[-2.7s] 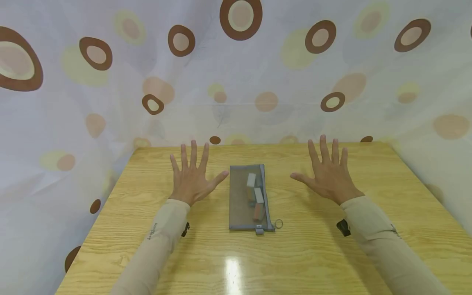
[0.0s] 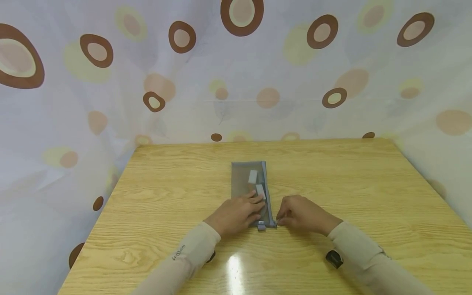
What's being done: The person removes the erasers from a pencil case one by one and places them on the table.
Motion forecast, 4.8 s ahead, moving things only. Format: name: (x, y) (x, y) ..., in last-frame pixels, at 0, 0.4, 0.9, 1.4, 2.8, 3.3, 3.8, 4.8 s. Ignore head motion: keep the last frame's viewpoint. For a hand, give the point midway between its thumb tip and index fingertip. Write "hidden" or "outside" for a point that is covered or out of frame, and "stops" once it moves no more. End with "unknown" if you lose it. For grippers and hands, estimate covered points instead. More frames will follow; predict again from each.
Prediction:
right hand: (281, 219) (281, 219) (281, 217) (281, 216) (280, 205) (280, 206) (280, 204) (280, 199)

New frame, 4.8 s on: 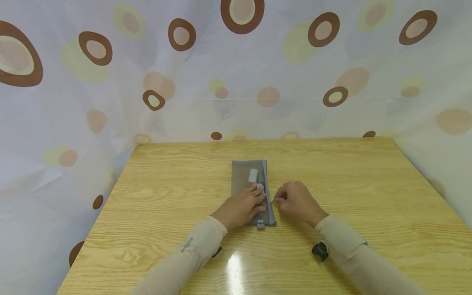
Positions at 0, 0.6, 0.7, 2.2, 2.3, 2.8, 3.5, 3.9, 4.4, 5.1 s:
right hand: (280, 198) (279, 194) (278, 194) (278, 193) (279, 192) (278, 189) (277, 184) (276, 185) (276, 184) (278, 181)

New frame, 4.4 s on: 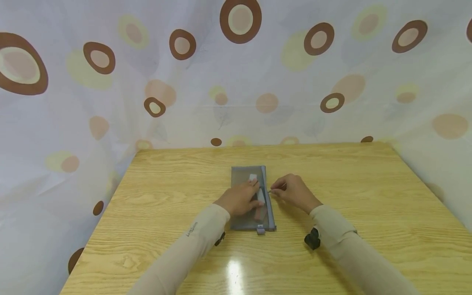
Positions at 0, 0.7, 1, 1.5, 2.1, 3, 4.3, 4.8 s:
right hand: (275, 189) (277, 186) (276, 184) (275, 180) (274, 182) (275, 182) (273, 177) (273, 177)

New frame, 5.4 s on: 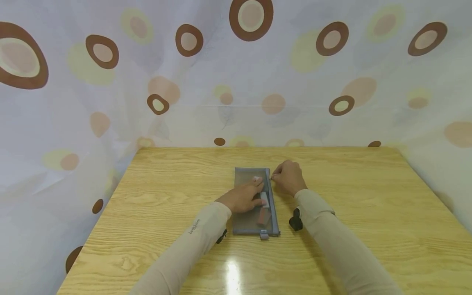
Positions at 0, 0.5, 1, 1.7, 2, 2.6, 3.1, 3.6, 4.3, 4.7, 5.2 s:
right hand: (278, 175) (278, 172) (279, 169) (278, 167) (278, 167) (281, 170) (284, 171) (286, 176) (286, 180) (286, 181) (281, 183)

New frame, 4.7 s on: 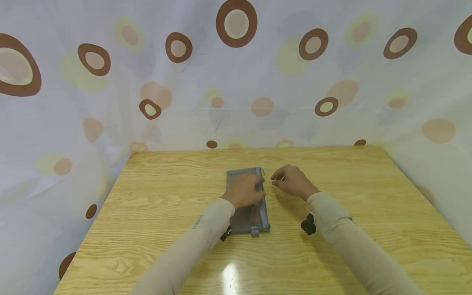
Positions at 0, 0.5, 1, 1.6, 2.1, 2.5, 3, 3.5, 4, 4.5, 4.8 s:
left hand: (269, 185) (265, 186) (263, 187) (262, 186) (258, 186) (253, 184) (252, 180) (249, 184) (243, 188) (239, 194) (238, 195)
right hand: (276, 180) (271, 182) (268, 189) (267, 193) stops

